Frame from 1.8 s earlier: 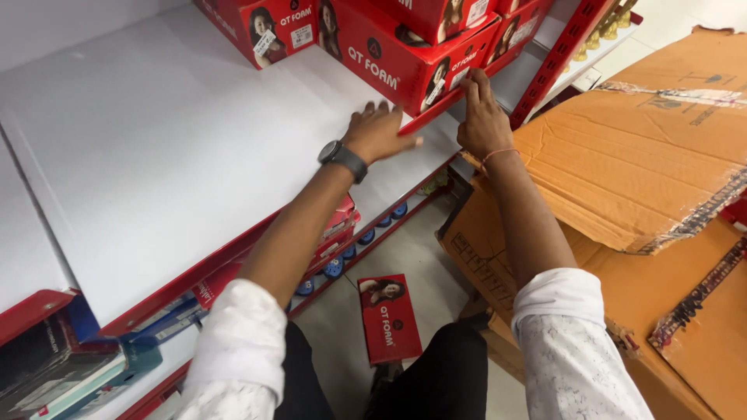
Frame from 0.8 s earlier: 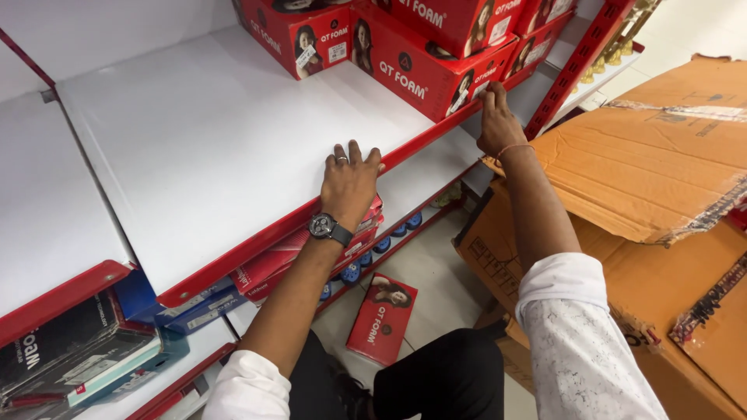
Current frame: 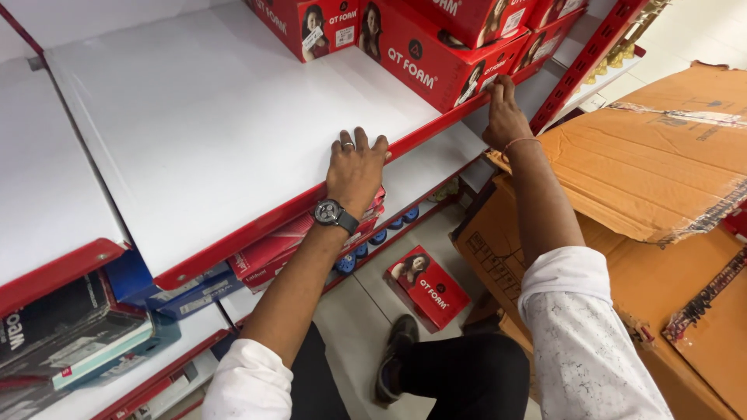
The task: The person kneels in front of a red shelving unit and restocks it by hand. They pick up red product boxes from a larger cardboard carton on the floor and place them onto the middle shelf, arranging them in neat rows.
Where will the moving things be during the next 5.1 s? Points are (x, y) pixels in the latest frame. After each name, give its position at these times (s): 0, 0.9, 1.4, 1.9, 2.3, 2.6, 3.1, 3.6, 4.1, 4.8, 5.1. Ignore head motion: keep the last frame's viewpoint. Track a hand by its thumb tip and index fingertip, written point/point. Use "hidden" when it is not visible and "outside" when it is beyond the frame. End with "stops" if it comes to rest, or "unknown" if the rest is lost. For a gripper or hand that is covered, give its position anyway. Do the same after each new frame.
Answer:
red QT Foam box: (473, 19) (473, 19) (473, 19) (473, 19) (435, 3) (423, 9) (373, 27) (458, 24) (478, 41) stops
red QT Foam box with loose lid: (441, 64) (441, 64) (441, 64) (441, 64) (417, 98) (407, 106) (384, 132) (338, 86) (333, 89) (237, 119) (235, 115)
red QT Foam box: (309, 23) (309, 23) (309, 23) (309, 23) (309, 23) (309, 23) (309, 23) (309, 23) (309, 23) (309, 23) (302, 1)
left hand: (386, 153)/(375, 144) (384, 167)/(375, 169) (382, 173)/(378, 168) (400, 174)/(385, 160) (389, 145)/(345, 113) (382, 87)/(336, 56) (366, 99)/(307, 49) (394, 154)/(382, 96) (342, 146)/(321, 114) (242, 191)/(188, 165) (229, 189)/(192, 174)
right hand: (495, 128)/(489, 87) (503, 83)/(501, 76) (501, 94)/(498, 86) (526, 72)/(531, 52) (516, 54)/(493, 63) (485, 31)/(457, 33) (472, 19)/(424, 13) outside (470, 71)/(485, 40) (351, 47)/(344, 32) (339, 34)/(344, 11)

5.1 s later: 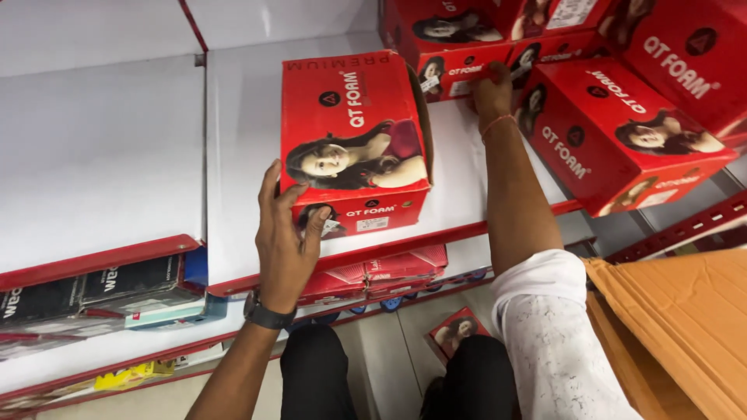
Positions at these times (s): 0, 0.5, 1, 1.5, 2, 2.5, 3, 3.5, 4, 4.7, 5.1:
red QT Foam box with loose lid: (355, 140) (334, 145) (318, 146) (359, 68) (405, 35) (402, 83) (410, 97) (420, 109) (419, 121) (582, 126) (585, 131)
red QT Foam box: (449, 44) (413, 50) (407, 65) (400, 90) (394, 111) (389, 180) (381, 212) (384, 237) (384, 237) (389, 144) (374, 138)
left hand: (327, 208)/(303, 184) (318, 219)/(298, 210) (308, 204)/(260, 161) (300, 105)/(269, 51) (342, 29)/(343, 23) (336, 127)/(333, 118) (346, 159)/(322, 132) (337, 187)/(330, 172) (338, 145)/(323, 84) (371, 191)/(354, 151) (332, 165)/(321, 131)
right hand: (473, 80)/(485, 60) (449, 110)/(440, 90) (396, 158)/(382, 147) (409, 91)/(441, 28) (444, 80)/(468, 64) (442, 163)/(462, 126) (456, 186)/(474, 147) (464, 210)/(478, 181) (501, 153)/(510, 92) (690, 195)/(691, 143) (690, 186)/(689, 125)

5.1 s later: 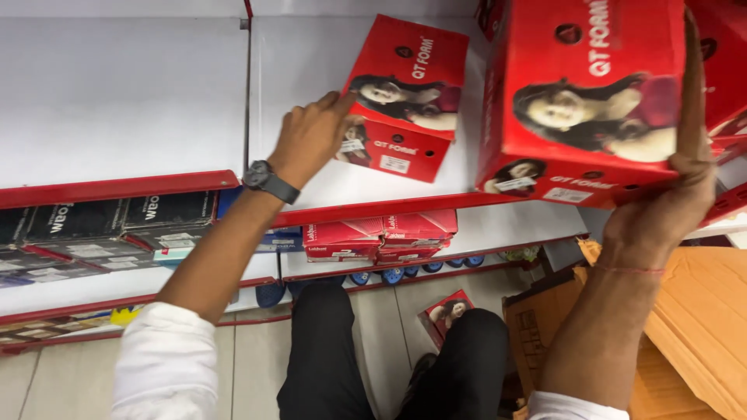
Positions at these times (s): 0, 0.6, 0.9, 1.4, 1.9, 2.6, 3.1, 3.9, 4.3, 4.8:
red QT Foam box with loose lid: (589, 103) (496, 102) (496, 102) (504, 94) (472, 101) (472, 101) (458, 92) (404, 79) (238, 80) (200, 85)
red QT Foam box: (403, 96) (380, 81) (378, 77) (372, 68) (227, 70) (99, 95) (77, 85) stops
left hand: (360, 121)/(353, 90) (346, 111)/(332, 86) (344, 92)/(318, 86) (351, 87)/(317, 67) (203, 64)/(154, 20) (18, 103)/outside (405, 162)/(376, 102) (372, 108)/(364, 75) (197, 116)/(182, 87) (167, 134)/(144, 104)
right hand: (674, 153)/(678, 103) (525, 142)/(553, 119) (381, 152)/(410, 103) (399, 129)/(443, 89) (281, 136)/(285, 76) (495, 119)/(520, 100) (494, 137)/(518, 122) (443, 109)/(458, 82) (286, 106)/(299, 77) (388, 129)/(403, 85)

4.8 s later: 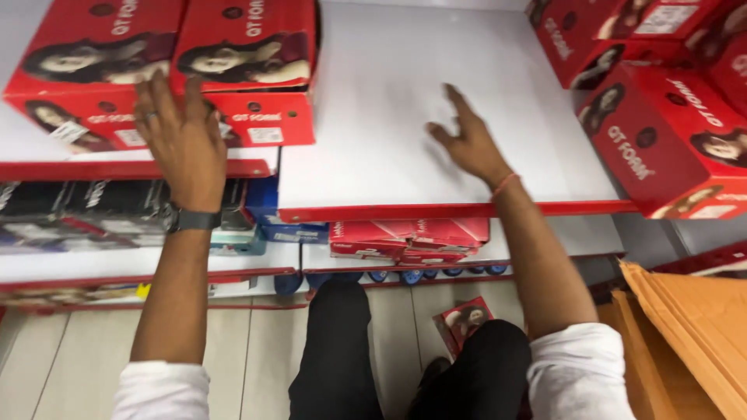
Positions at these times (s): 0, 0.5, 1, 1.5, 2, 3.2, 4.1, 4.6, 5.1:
red QT Foam box with loose lid: (247, 70) (238, 68) (238, 68) (238, 68) (238, 68) (238, 68) (238, 68) (238, 68) (157, 75)
red QT Foam box: (93, 72) (93, 72) (93, 72) (93, 72) (93, 72) (93, 72) (93, 72) (93, 72) (56, 72)
red QT Foam box: (595, 56) (595, 56) (595, 56) (595, 56) (603, 28) (524, 36) (457, 116) (416, 133) (294, 117)
red QT Foam box: (630, 18) (630, 18) (630, 18) (630, 18) (630, 18) (565, 11) (502, 43) (432, 52) (281, 42)
left hand: (214, 116)/(196, 85) (405, 162)/(391, 129) (404, 173)/(390, 145) (404, 177)/(392, 148) (405, 175)/(393, 145) (402, 175)/(389, 144) (396, 169)/(385, 126) (392, 156)/(381, 121) (394, 162)/(380, 126)
right hand: (429, 127)/(448, 83) (551, 119)/(588, 86) (534, 78)/(547, 67) (521, 95)/(528, 70) (553, 66)/(595, 39) (583, 36)/(587, 38) (530, 107)/(517, 106) (489, 84)/(464, 76) (367, 78)/(372, 46)

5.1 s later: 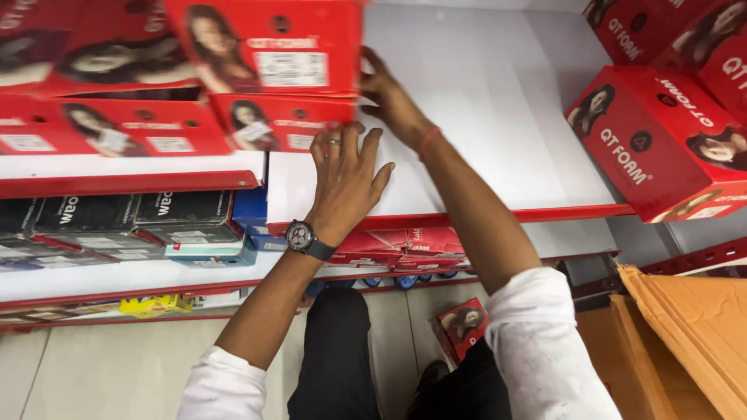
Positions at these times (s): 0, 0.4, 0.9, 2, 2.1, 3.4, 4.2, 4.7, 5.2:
red QT Foam box: (659, 142) (659, 142) (659, 142) (640, 162) (630, 157) (527, 133) stops
red QT Foam box with loose lid: (140, 82) (113, 114) stops
red QT Foam box: (29, 82) (13, 124) hidden hidden hidden hidden hidden hidden hidden
red QT Foam box: (286, 123) (282, 88) stops
red QT Foam box: (271, 47) (390, 42) stops
red QT Foam box: (714, 52) (714, 52) (714, 52) (714, 52) (714, 52) (714, 52) (714, 52) (714, 52) outside
left hand: (390, 166)/(376, 130) (387, 168)/(367, 137) (390, 167)/(375, 138) (647, 152)/(603, 125) (632, 148)/(589, 126) (516, 196)/(497, 135) (643, 234)/(647, 170) (642, 211)/(636, 170) (650, 199)/(638, 152)
right hand: (361, 80)/(365, 46) (344, 106)/(341, 64) outside (722, 185)/(700, 198) (705, 181)/(682, 192) (713, 155)/(731, 154) (666, 189)/outside (728, 164)/outside (680, 160)/(688, 167)

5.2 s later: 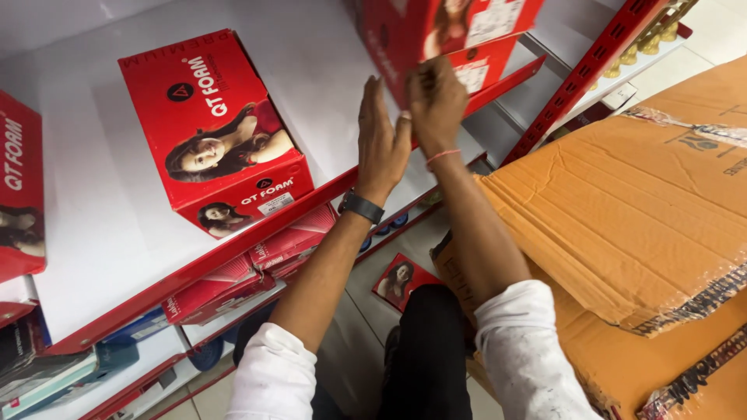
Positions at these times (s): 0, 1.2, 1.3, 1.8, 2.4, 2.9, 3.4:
red QT Foam box: (461, 26) (351, 44) (349, 46) (379, 63) (375, 70) (270, 140) outside
red QT Foam box: (449, 72) (363, 114) (363, 115) (375, 126) stops
left hand: (410, 117)/(381, 79) (302, 96)/(280, 72) (303, 99)/(281, 74) (358, 125)/(306, 95) (368, 147)/(321, 86) (289, 216)/(222, 151) (36, 314)/(11, 272)
right hand: (416, 70)/(425, 73) (403, 86)/(432, 39) (401, 89)/(426, 42) (453, 80)/(461, 68) (470, 28)/(446, 25) (425, 117)/(390, 97) (168, 209)/(231, 165)

